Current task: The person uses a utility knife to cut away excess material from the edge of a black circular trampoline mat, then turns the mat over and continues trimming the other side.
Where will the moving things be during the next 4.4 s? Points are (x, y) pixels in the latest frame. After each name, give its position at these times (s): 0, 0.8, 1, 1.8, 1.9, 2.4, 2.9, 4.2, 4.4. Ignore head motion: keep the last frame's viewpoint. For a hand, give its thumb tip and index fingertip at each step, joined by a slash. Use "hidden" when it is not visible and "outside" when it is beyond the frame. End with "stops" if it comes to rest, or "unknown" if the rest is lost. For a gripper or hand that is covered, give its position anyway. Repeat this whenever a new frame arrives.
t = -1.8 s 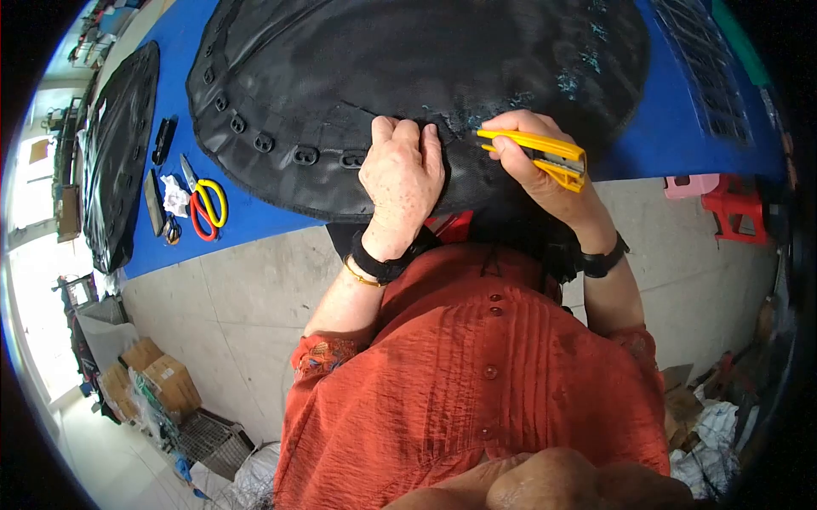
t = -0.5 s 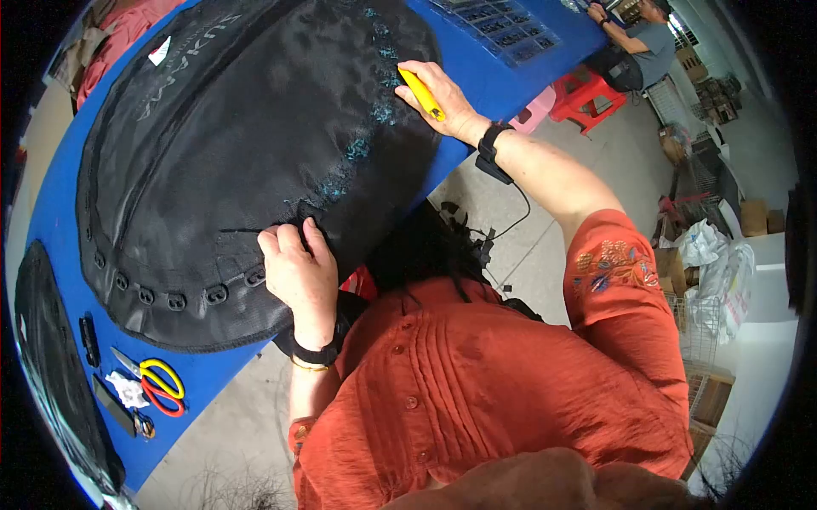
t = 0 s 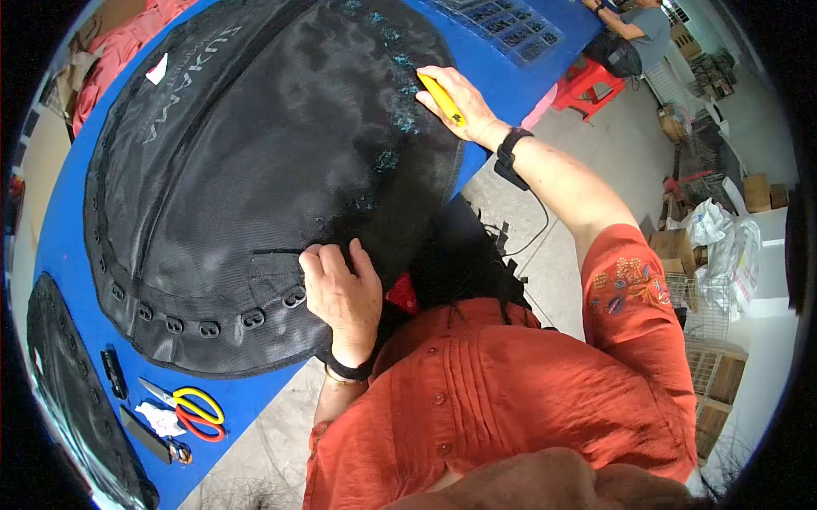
yellow utility knife: (442, 98) (451, 94) (462, 125) (418, 210) (419, 211) (433, 218) (420, 213) (411, 211) (408, 213)
black round trampoline mat: (262, 159) (273, 187) (286, 185) stops
left hand: (355, 241)/(340, 252) (345, 241)/(327, 253) (345, 237)/(326, 252) (340, 238)/(328, 252) (341, 239)/(327, 252) (338, 236)/(327, 252) stops
right hand: (418, 99)/(421, 73) (430, 91)/(429, 72) (445, 116)/(427, 107) (388, 222)/(376, 208) (390, 224)/(379, 208) (405, 225)/(393, 211) (388, 224)/(376, 206) (382, 223)/(367, 203) (379, 224)/(364, 205)

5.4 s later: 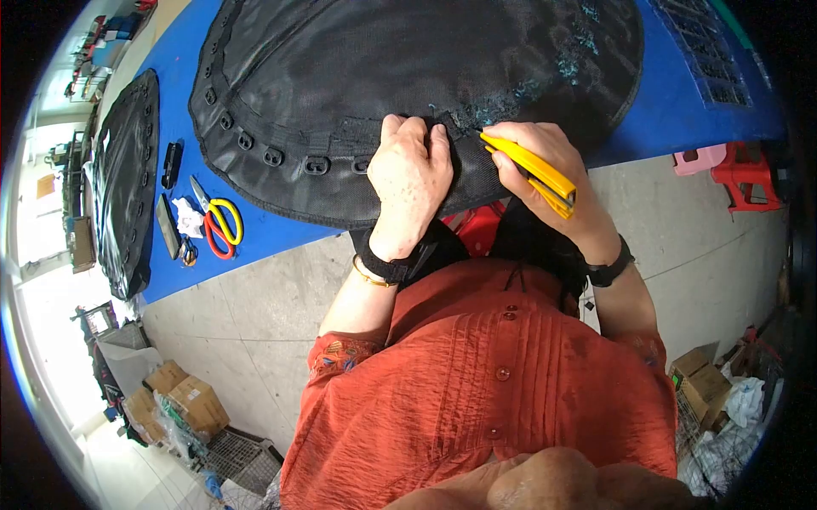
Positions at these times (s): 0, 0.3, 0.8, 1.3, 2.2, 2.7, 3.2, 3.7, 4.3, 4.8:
yellow utility knife: (532, 170) (534, 163) (515, 140) (515, 143) (540, 162) (540, 162) (543, 158) (528, 150) (546, 170) (523, 138)
right hand: (497, 159)/(497, 137) (498, 153)/(495, 130) (479, 132)/(474, 106) (481, 136)/(477, 111) (508, 156)/(502, 134) (503, 155)/(501, 129) (505, 145)/(504, 119) (493, 143)/(489, 120) (512, 159)/(510, 139) (487, 129)/(484, 104)

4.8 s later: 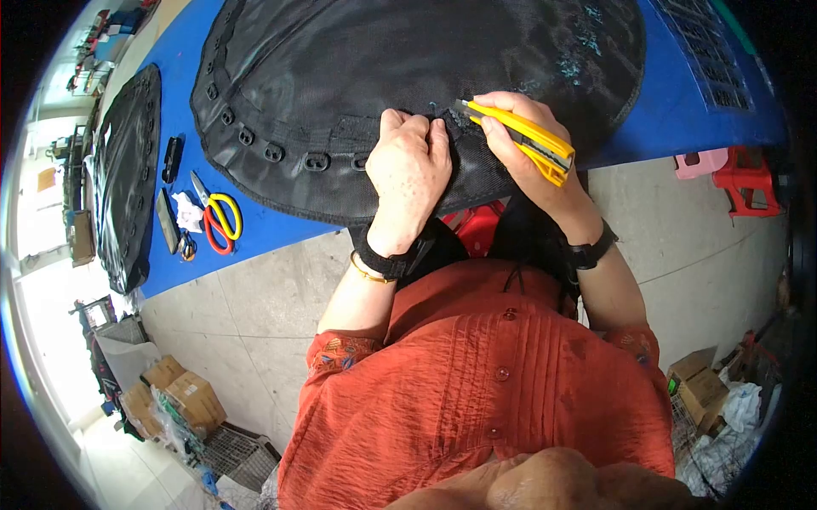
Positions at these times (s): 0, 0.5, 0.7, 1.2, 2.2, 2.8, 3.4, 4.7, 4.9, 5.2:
yellow utility knife: (523, 136) (519, 135) (520, 138) (523, 135) (527, 141) (512, 128) (521, 139) (548, 149) stops
left hand: (440, 121)/(427, 135) (439, 123)/(429, 135) (440, 122)/(428, 135) (441, 121)/(428, 135) (439, 122)/(428, 133) (440, 123)/(428, 135) (436, 123)/(428, 134) (335, 136)/(312, 129) (339, 157)/(314, 141) (453, 188)/(434, 142)
right hand: (488, 127)/(485, 102) (483, 126)/(479, 103) (487, 130)/(482, 108) (487, 127)/(484, 106) (492, 137)/(490, 113) (475, 123)/(474, 100) (487, 135)/(485, 113) (518, 139)/(510, 129) stops

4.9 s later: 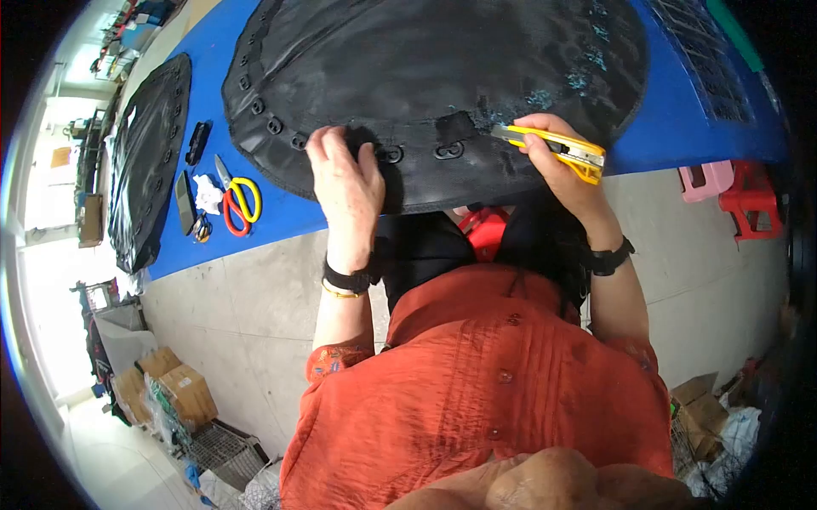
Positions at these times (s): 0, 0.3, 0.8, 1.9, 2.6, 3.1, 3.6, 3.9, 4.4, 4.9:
left hand: (365, 146)/(342, 129) (467, 180)/(453, 136) (440, 173)/(419, 133) (402, 159)/(375, 136) stops

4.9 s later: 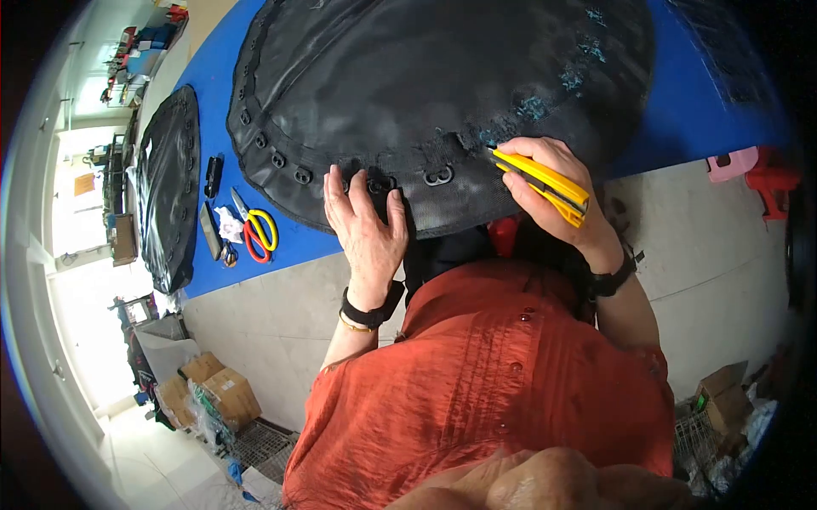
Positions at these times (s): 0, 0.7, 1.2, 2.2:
yellow utility knife: (543, 182) (540, 175) (525, 169) (531, 167)
left hand: (389, 192)/(361, 170) (447, 149)/(419, 143) stops
right hand: (514, 176)/(511, 149) (505, 172)/(503, 142) (495, 167)/(487, 141) (498, 163)/(492, 137)

